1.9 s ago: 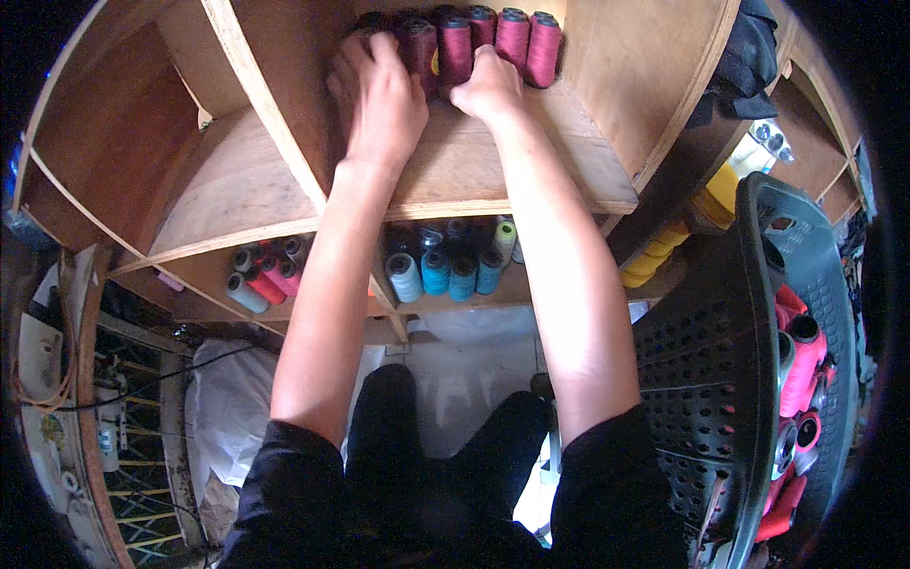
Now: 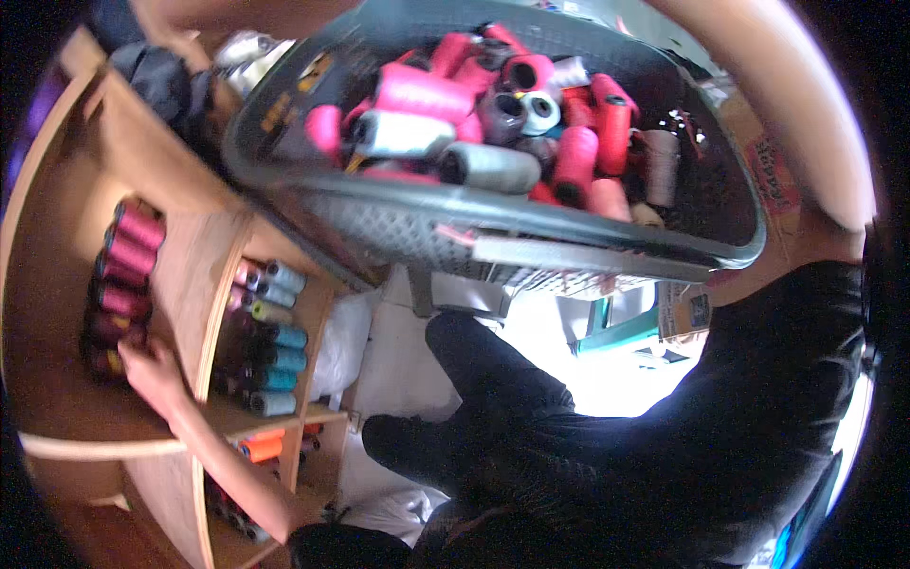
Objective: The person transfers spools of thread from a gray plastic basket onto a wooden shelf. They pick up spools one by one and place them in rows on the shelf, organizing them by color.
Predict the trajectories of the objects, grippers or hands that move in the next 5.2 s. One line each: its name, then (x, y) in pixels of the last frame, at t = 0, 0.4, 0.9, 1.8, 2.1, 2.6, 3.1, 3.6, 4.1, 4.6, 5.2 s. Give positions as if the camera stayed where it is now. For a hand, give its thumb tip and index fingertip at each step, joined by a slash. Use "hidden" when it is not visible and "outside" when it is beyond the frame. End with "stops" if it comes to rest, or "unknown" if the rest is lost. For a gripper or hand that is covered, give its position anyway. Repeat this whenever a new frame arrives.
gray plastic basket: (498, 164) (498, 164) (506, 200) (522, 213) (523, 205) (525, 179) (519, 174) (467, 127) stops
salmon pink labeled spool: (607, 202) (607, 202) (587, 244) (639, 139) (663, 243) (655, 227) stops
rose pink spool: (574, 162) (574, 162) (574, 162) (574, 162) (574, 162) (573, 146) (598, 209) stops
large bright pink spool: (424, 95) (424, 95) (424, 95) (424, 95) (424, 95) (424, 95) (424, 95) (390, 79) (482, 31) (551, 48) (551, 48)
silver gray spool: (405, 135) (405, 135) (405, 135) (405, 135) (405, 135) (405, 135) (405, 135) (389, 146) (510, 87) (587, 119) (587, 119)
charcoal black spool: hidden (317, 150) (317, 150) (317, 150) (317, 150) (317, 150) (317, 150) (305, 164) (296, 176) (288, 116) (287, 87)
left hand: (148, 337)/(133, 333) (425, 280)/(352, 196) (519, 329)/(454, 226) (472, 317)/(409, 237) (470, 315)/(417, 239) (491, 307)/(429, 236) (508, 278)/(469, 223) (323, 129)/(321, 96) (300, 187)/(301, 141) (280, 135)/(281, 90) (281, 66)/(268, 64)
right hand: (347, 23)/(337, 9) (648, 160)/(630, 133) (612, 253)/(591, 206) (670, 153)/(664, 139) (669, 230)/(667, 213) (585, 206)/(549, 169) (474, 130)/(450, 100) (434, 160)/(400, 121) (559, 92)/(535, 80) (417, 157)/(378, 130) (441, 47)/(429, 38)

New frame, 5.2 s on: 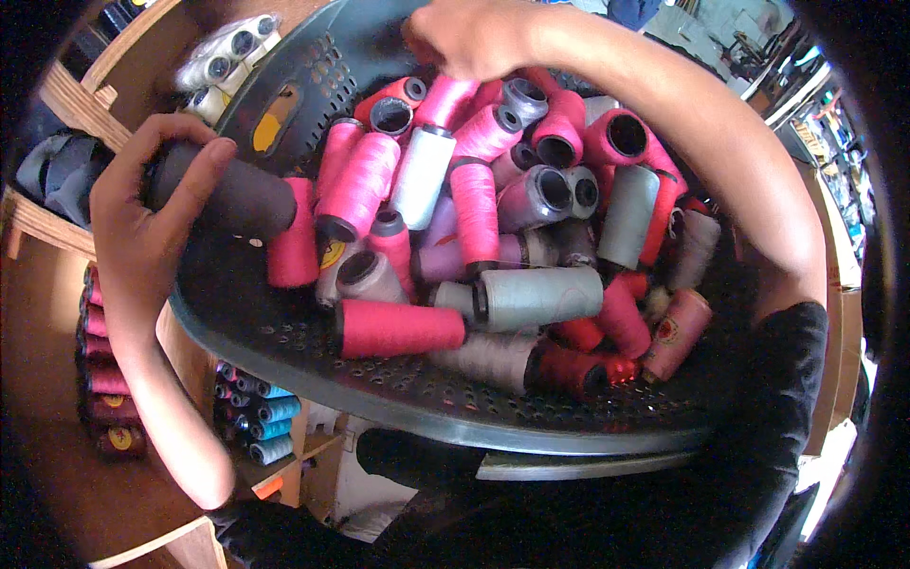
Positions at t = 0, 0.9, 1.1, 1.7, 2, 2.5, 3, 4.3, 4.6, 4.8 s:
charcoal black spool: (227, 192) (281, 259) (292, 260) (300, 268) stops
left hand: (217, 149)/(202, 142) (288, 260)/(262, 215) (293, 260)/(275, 199) (437, 209)/(420, 130) (465, 177)/(469, 95) (477, 167)/(502, 114) (426, 163)/(428, 117) (179, 187)/(168, 144) (189, 479)/(175, 476) (183, 480)/(169, 473)
right hand: (448, 74)/(432, 57) (455, 125)/(486, 106) (444, 126)/(491, 106) (459, 104)/(472, 86) (467, 122)/(473, 108) (474, 119)/(474, 124) (535, 90)/(543, 92) outside (108, 489)/(91, 447) (127, 471)/(111, 436)

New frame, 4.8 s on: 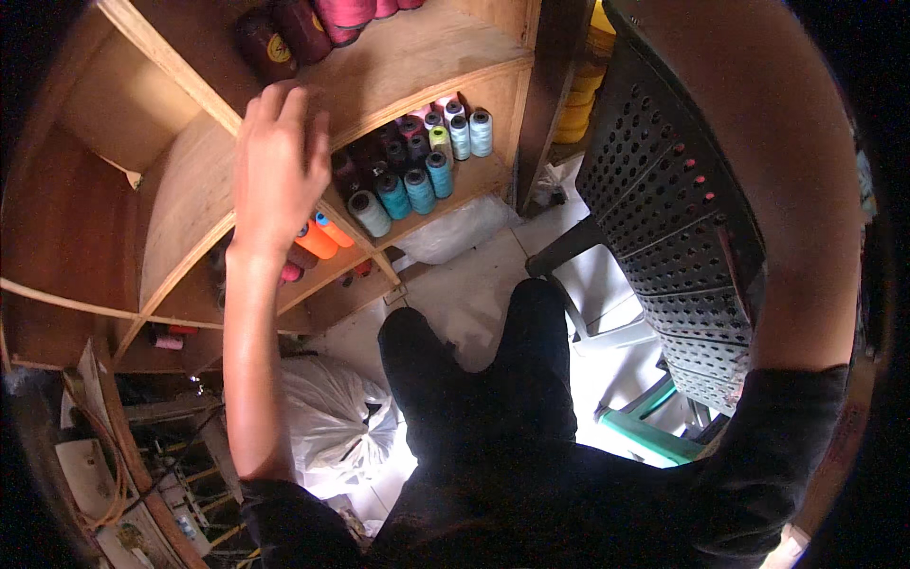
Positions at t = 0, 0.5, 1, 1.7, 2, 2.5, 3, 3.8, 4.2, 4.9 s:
large bright pink spool: (834, 203) (834, 203) (834, 203) (834, 203) (834, 203) (834, 203) (834, 203) (817, 267) (835, 258) (820, 278)
slim dark pink spool: hidden (549, 18) (373, 2) outside outside hidden hidden hidden hidden hidden
left hand: (323, 109)/(315, 91) (398, 68)/(367, 44) (349, 59)/(325, 43) (332, 62)/(293, 55) (348, 51)/(311, 42) (348, 52)/(315, 41) outside (702, 155)/(721, 139) (712, 155)/(718, 137) (715, 95)/(724, 79)
right hand: outside outside (362, 3)/outside (335, 36)/(358, 18) (360, 33)/(372, 23) outside unknown

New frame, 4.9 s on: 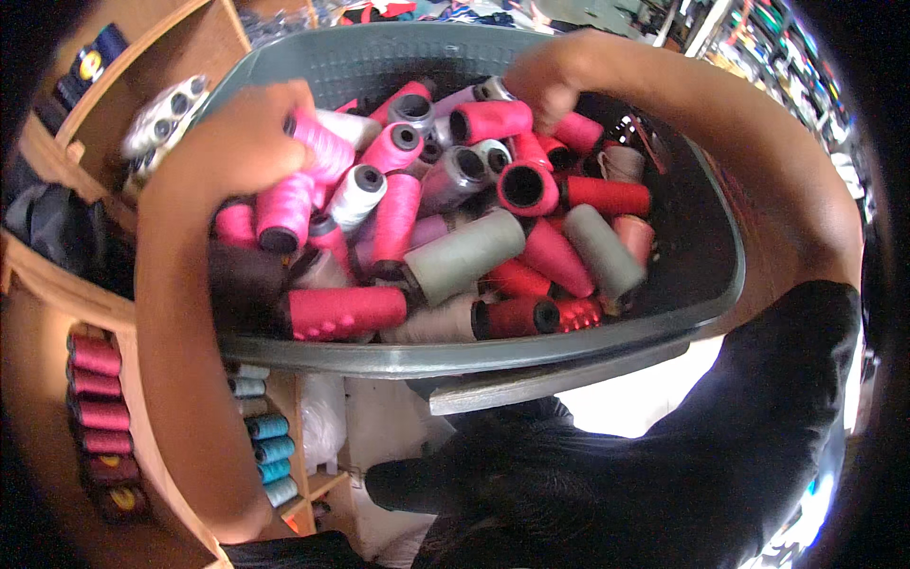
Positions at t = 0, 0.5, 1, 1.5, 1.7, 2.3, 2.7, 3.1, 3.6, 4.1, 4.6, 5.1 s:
large pink spool: hidden (261, 196) (257, 191) (208, 136) (235, 130) (218, 167) (213, 168) (207, 170) (201, 171) (197, 179) (430, 236) (403, 221)
pale blue spool: (355, 196) (342, 195) (364, 184) (459, 62) (449, 78) stops
shiny gray spool: hidden hidden hidden (410, 89) (410, 89) (309, 133) (314, 137) (318, 141) (384, 133) (408, 112) stops
left hand: (302, 158)/(298, 123) (238, 199)/(225, 194) (272, 212)/(276, 143) (208, 109)/(193, 84) (265, 102)/(248, 72) (214, 189)/(208, 117) (196, 140)/(171, 154) (230, 149)/(184, 173) (207, 170)/(175, 164) (205, 189)/(171, 163) (403, 229)/(378, 193) (324, 161)/(361, 116)
right hand: (545, 134)/(546, 110) (345, 211)/(329, 154) (407, 173)/(384, 153) (456, 20)/(447, 20) (397, 53)/(408, 45) (338, 150)/(296, 135) (316, 161)/(275, 158) (338, 148)/(291, 143) (410, 143)/(352, 120) (533, 122)/(516, 99) (569, 65)/(564, 60) (644, 66)/(647, 63)

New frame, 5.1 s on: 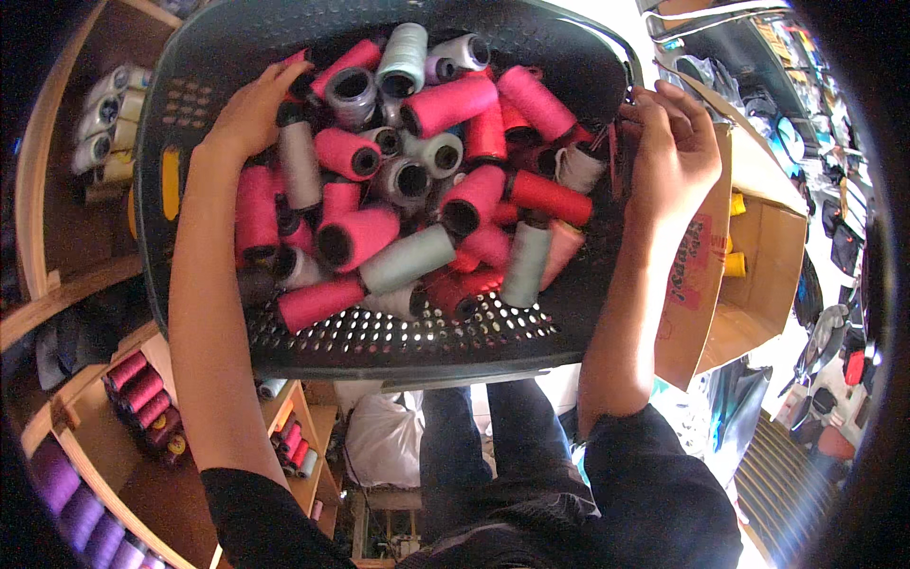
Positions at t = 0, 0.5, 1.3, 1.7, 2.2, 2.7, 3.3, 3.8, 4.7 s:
red spool: hidden hidden (236, 91) (118, 205) (218, 400) (278, 407) (213, 383) (137, 376) (129, 351)
red spool: hidden hidden hidden (220, 247) (285, 480) (228, 447) (205, 453) (187, 417) (179, 411)
left hand: (273, 114)/(307, 63) (267, 109)/(314, 67) (234, 95)/(206, 59) (114, 229)/(78, 217) (229, 430)/(165, 381) (187, 455)/(195, 431) (203, 429)/(187, 439) (199, 386)/(189, 411) (204, 389)/(186, 404)
right hand: (643, 95)/(652, 84) (684, 110)/(687, 99) (644, 106)/(652, 100) (547, 130)/(555, 122) (251, 352)/(242, 311) (245, 392)/(254, 365) (224, 384)/(205, 346) (143, 357)/(125, 346) (201, 411)/(177, 383)

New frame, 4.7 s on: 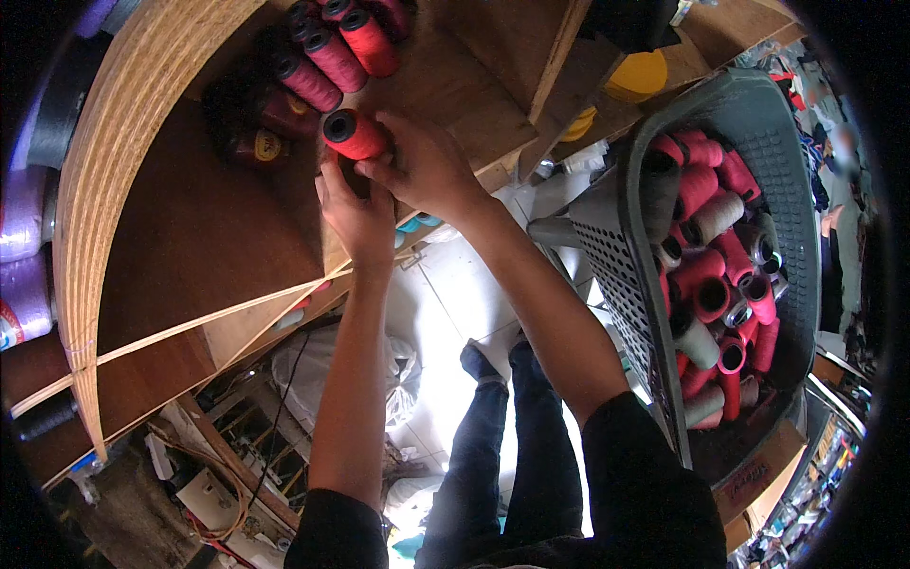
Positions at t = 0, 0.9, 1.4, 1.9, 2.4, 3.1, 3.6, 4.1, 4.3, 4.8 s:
red spool: (355, 135) (379, 45) (379, 45) (379, 45) (379, 45) (379, 45) (379, 45) (379, 45) (379, 45) hidden
wide-core pink spool: (731, 356) (731, 356) (731, 356) (731, 356) (709, 323) (708, 327) (689, 298) hidden hidden hidden
plastic-wrapped red spool: (749, 329) (749, 329) (749, 329) (749, 329) (749, 329) (749, 329) (743, 303) (790, 328) (760, 321) (317, 198)
dark red spool: (729, 394) (729, 394) (729, 394) (729, 394) (729, 394) (729, 394) (729, 384) (759, 375) (805, 377) (476, 227)
left hand: (378, 160)/(336, 140) (370, 156)/(303, 161) (363, 149)/(316, 148) (761, 309)/(781, 282) (697, 338)/(728, 315) (715, 353)/(741, 331) (726, 323)/(726, 295) (785, 355)/(776, 309) (748, 359)/(748, 294) (367, 194)/(319, 197)
right hand: (355, 170)/(374, 116) (421, 81)/(435, 60) (574, 446)/(593, 438) (754, 383)/(769, 356) (736, 389)/(734, 366) (761, 366)/(764, 354) (707, 407)/(724, 378) (760, 381)/(770, 362) (794, 369)/(811, 347) (478, 230)/(476, 155)

